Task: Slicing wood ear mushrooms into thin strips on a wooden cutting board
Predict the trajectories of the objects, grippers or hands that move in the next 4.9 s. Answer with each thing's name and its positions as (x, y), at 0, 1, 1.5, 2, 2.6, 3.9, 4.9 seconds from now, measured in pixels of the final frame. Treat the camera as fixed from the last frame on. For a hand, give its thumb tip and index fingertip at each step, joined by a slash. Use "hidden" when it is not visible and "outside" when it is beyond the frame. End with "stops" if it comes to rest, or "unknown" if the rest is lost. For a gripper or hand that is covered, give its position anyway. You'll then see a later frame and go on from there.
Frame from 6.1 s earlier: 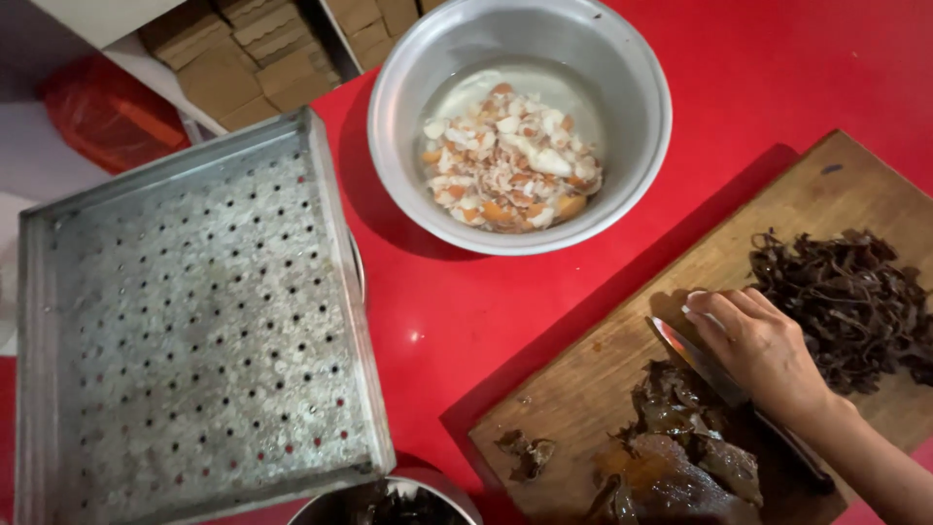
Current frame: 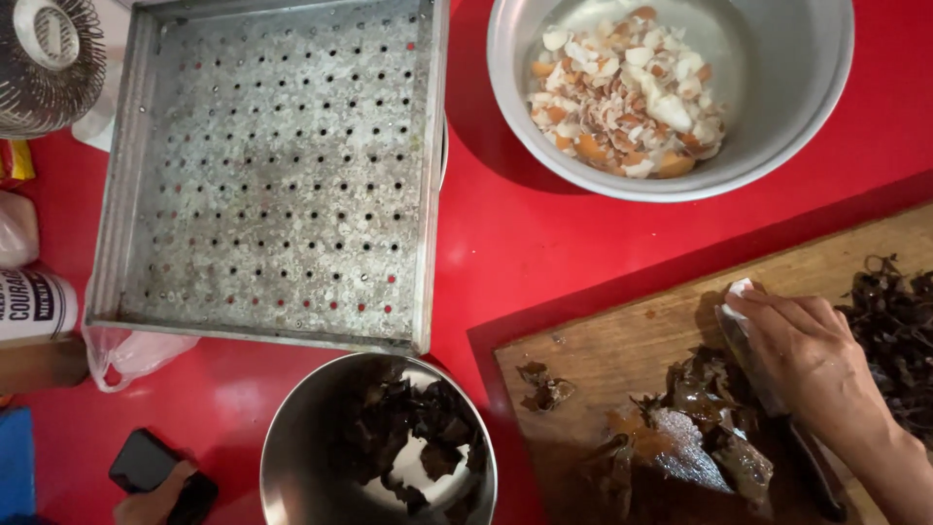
white paper tissue: (738, 296) (735, 296) (733, 295) (733, 297) (731, 299) (738, 301) (654, 354)
black smartphone: hidden hidden hidden hidden (138, 493) outside outside
right hand: (747, 334)/(732, 301) (742, 331)/(727, 302) (744, 330)/(726, 300) (744, 336)/(725, 304) (741, 332)/(723, 303) (750, 326)/(734, 305) (670, 370)/(655, 356)

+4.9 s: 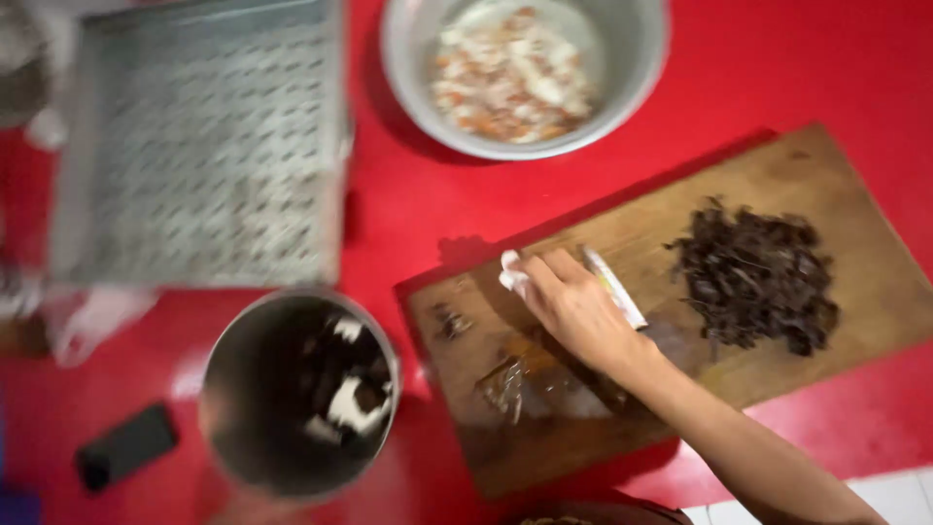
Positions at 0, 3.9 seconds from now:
white paper tissue: (512, 271) (492, 290)

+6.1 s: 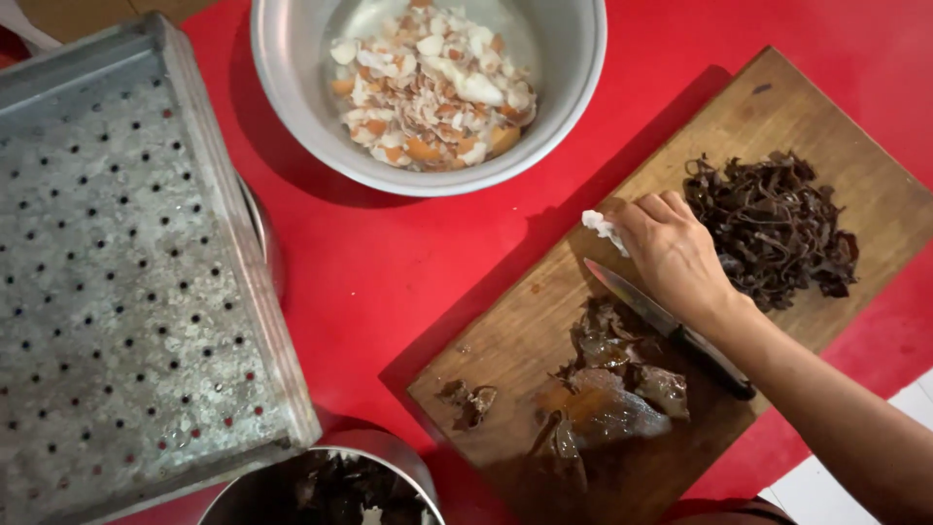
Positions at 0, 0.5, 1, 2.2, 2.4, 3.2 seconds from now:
white paper tissue: (602, 227) (602, 230) (604, 230) (608, 229) (620, 220) (603, 229)

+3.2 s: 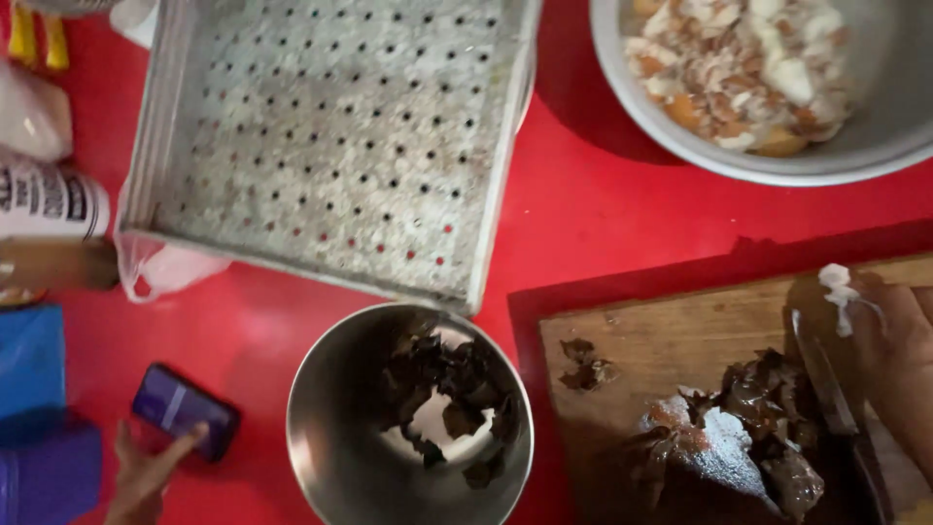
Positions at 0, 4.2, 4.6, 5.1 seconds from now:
white paper tissue: (838, 292) hidden hidden (891, 335)
left hand: (202, 427)/(122, 421) (203, 434)/(148, 481) (201, 434)/(152, 481) (174, 499)/(157, 509)

